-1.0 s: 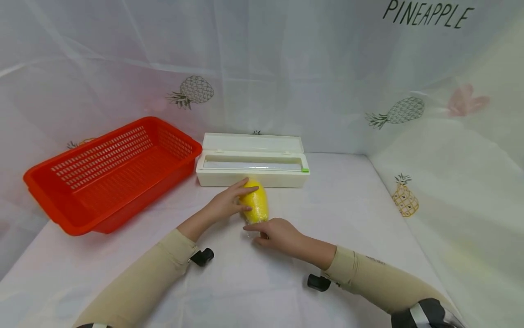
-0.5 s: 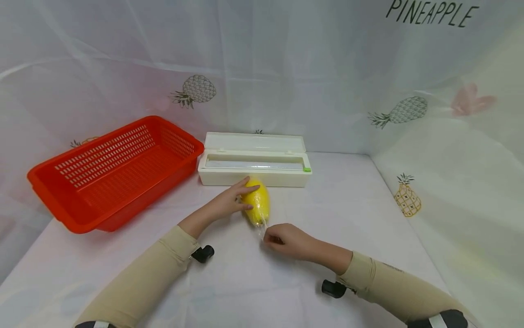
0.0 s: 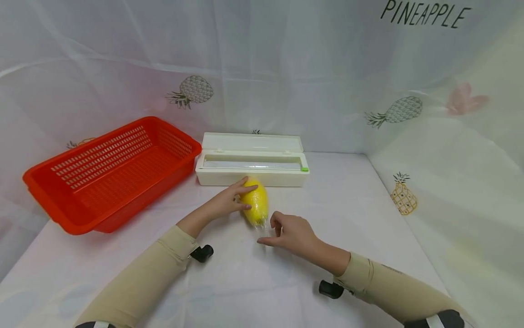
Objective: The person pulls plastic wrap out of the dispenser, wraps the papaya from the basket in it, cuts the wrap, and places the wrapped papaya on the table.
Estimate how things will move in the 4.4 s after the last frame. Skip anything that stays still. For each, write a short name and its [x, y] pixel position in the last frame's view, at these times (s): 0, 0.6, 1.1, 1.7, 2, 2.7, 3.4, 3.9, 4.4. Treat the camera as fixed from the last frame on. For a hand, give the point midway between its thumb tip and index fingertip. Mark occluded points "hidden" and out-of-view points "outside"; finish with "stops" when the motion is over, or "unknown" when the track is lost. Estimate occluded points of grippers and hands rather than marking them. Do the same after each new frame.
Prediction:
left hand: [255, 198] [256, 205] [260, 213] [264, 213] [266, 211] [262, 200] [265, 211] [266, 198] [259, 200]
right hand: [268, 239] [265, 247] [267, 243] [268, 233] [268, 245] [261, 236] [264, 209] [263, 205] [261, 202]

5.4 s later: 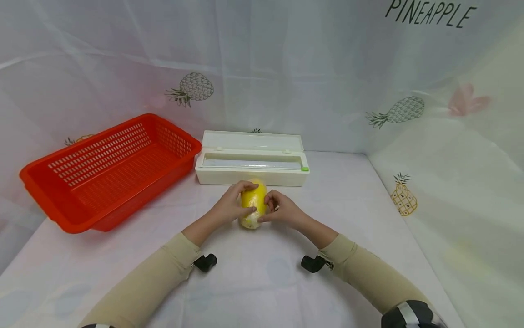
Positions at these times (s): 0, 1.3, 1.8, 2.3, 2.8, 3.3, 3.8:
yellow papaya in plastic wrap: [253, 203] [234, 208] [248, 196] stops
left hand: [257, 199] [224, 207] [232, 187] [237, 191] stops
right hand: [263, 213] [246, 218] [261, 198] [265, 193] stops

